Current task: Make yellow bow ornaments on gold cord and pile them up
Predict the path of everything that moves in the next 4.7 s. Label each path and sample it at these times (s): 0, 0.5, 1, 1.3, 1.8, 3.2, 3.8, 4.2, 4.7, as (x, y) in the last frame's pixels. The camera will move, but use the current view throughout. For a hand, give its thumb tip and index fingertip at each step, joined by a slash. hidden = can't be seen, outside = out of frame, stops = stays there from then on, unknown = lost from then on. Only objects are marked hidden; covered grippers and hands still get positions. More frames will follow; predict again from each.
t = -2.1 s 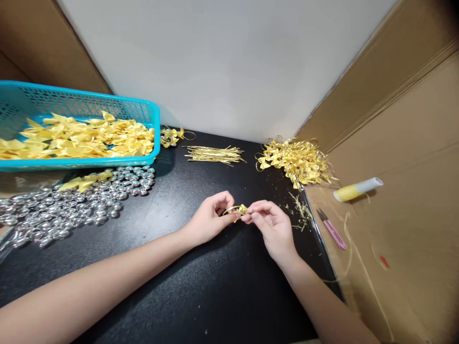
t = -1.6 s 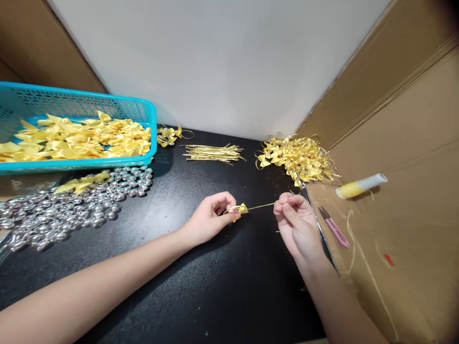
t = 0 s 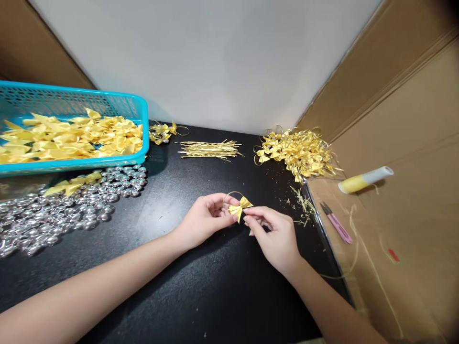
left hand: (242, 218)/(239, 208) (240, 212)/(240, 208) (239, 213)/(240, 208) (239, 214)/(237, 209) (237, 214)/(228, 214) (237, 215)/(235, 216) (244, 211)/(237, 220) (239, 207)/(227, 219) (242, 209)/(231, 220)
right hand: (246, 218)/(240, 215) (246, 218)/(240, 218) (247, 218)/(243, 218) (245, 219)/(243, 220) (242, 221)/(244, 221) (243, 219)/(247, 217) (247, 214)/(251, 212) stops

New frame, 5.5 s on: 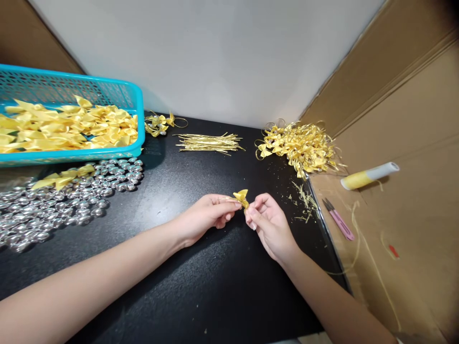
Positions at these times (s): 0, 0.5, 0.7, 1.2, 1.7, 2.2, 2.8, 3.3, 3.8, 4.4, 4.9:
left hand: (245, 204)/(232, 216) (245, 204)/(230, 215) (244, 205)/(230, 216) (244, 206)/(235, 205) (241, 208)/(240, 200) (244, 210)/(245, 202) stops
right hand: (247, 207)/(256, 210) (246, 208)/(256, 210) (246, 209)/(256, 210) (245, 211)/(247, 207) (244, 209)/(246, 209) (246, 207)/(249, 213) stops

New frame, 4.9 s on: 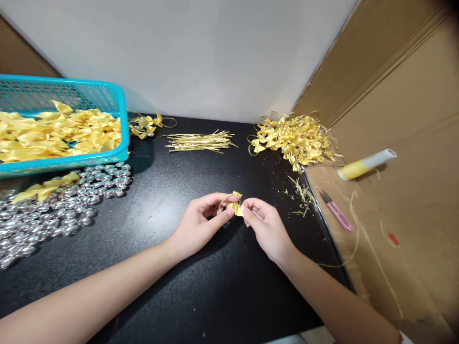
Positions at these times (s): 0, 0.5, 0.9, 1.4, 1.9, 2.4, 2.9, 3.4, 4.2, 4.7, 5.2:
left hand: (236, 211)/(239, 201) (236, 210)/(238, 201) (231, 209)/(230, 210) (230, 210)/(228, 213) (228, 207)/(226, 214) (226, 206)/(225, 213) (227, 207)/(224, 216) (229, 207)/(223, 215) (228, 206)/(224, 215) (231, 208)/(226, 216) (238, 206)/(236, 213)
right hand: (239, 206)/(242, 215) (238, 206)/(243, 214) (239, 207)/(241, 214) (240, 208)/(242, 215) (242, 209)/(241, 214) (238, 215)/(235, 219) (236, 216)/(237, 221) (237, 214)/(238, 220) (237, 214)/(239, 220) (238, 212)/(240, 218) (245, 210)/(241, 214)

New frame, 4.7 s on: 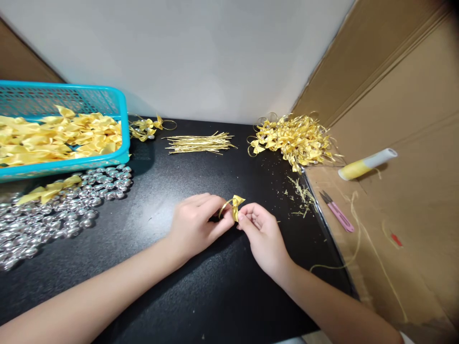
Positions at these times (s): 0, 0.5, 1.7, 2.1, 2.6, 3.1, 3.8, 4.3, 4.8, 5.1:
left hand: (230, 209)/(225, 218) (237, 207)/(235, 214) (233, 211)/(229, 215) (237, 211)/(231, 217) (235, 218)/(232, 224) (235, 212)/(230, 219) (238, 207)/(235, 208) (236, 211)/(232, 213) (237, 211)/(230, 215) (239, 214)/(236, 213)
right hand: (237, 213)/(239, 220) (244, 211)/(241, 216) (249, 209)/(243, 213) (245, 209)/(238, 214) (241, 212)/(232, 213) (263, 208)/(255, 212) (251, 208)/(249, 206) (257, 208)/(255, 206) (263, 206)/(260, 204) (262, 209)/(258, 208)

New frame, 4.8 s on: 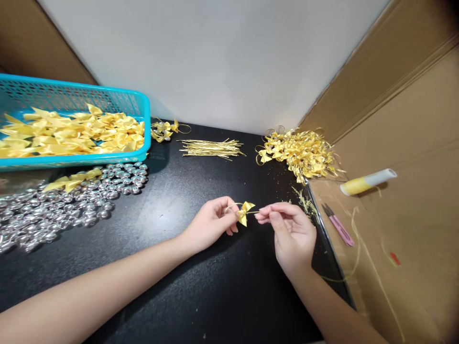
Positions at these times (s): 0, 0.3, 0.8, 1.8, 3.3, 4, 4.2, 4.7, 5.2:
yellow ribbon bow with gold cord: (244, 213) (247, 216) (247, 216) (245, 220) (240, 219) (248, 228) stops
left hand: (244, 215)/(238, 218) (247, 218)/(244, 217) (250, 221)/(244, 218) (248, 221)/(243, 221) (243, 227)/(236, 217) (240, 225)/(241, 225) (244, 220)/(246, 221) (247, 224)/(249, 222) (246, 224)/(245, 226)
right hand: (272, 212)/(269, 210) (270, 215)/(267, 214) (265, 215)/(262, 213) (270, 213)/(267, 210) (264, 216)/(263, 211) (259, 212)/(258, 210) (260, 211)/(257, 210) (260, 210)/(255, 210) (256, 211)/(253, 212)

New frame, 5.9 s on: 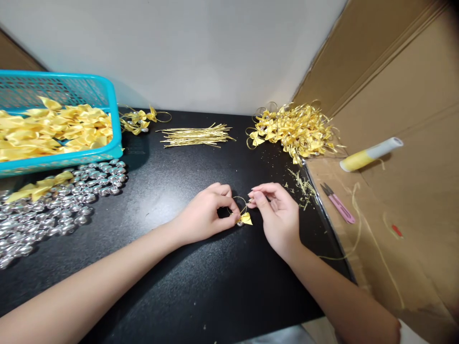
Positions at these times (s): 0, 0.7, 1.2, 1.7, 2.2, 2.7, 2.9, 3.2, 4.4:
yellow ribbon bow with gold cord: (244, 219) (241, 215) (239, 202) (243, 218) (243, 203) (246, 213) (246, 216) (245, 221) (235, 204)
left hand: (239, 215)/(238, 220) (229, 204)/(225, 207) (240, 201)/(236, 209) (250, 214)/(242, 222) (251, 212)/(242, 213) (249, 215)/(247, 217) (252, 215)/(245, 220) (254, 218)/(245, 223) (235, 203)/(233, 208)
right hand: (255, 193)/(252, 193) (256, 188)/(254, 189) (248, 206)/(248, 202) (252, 209)/(250, 206) (260, 205)/(258, 203) (268, 197)/(265, 195) (267, 200)/(264, 198) (262, 205)/(259, 204) (265, 195)/(265, 193)

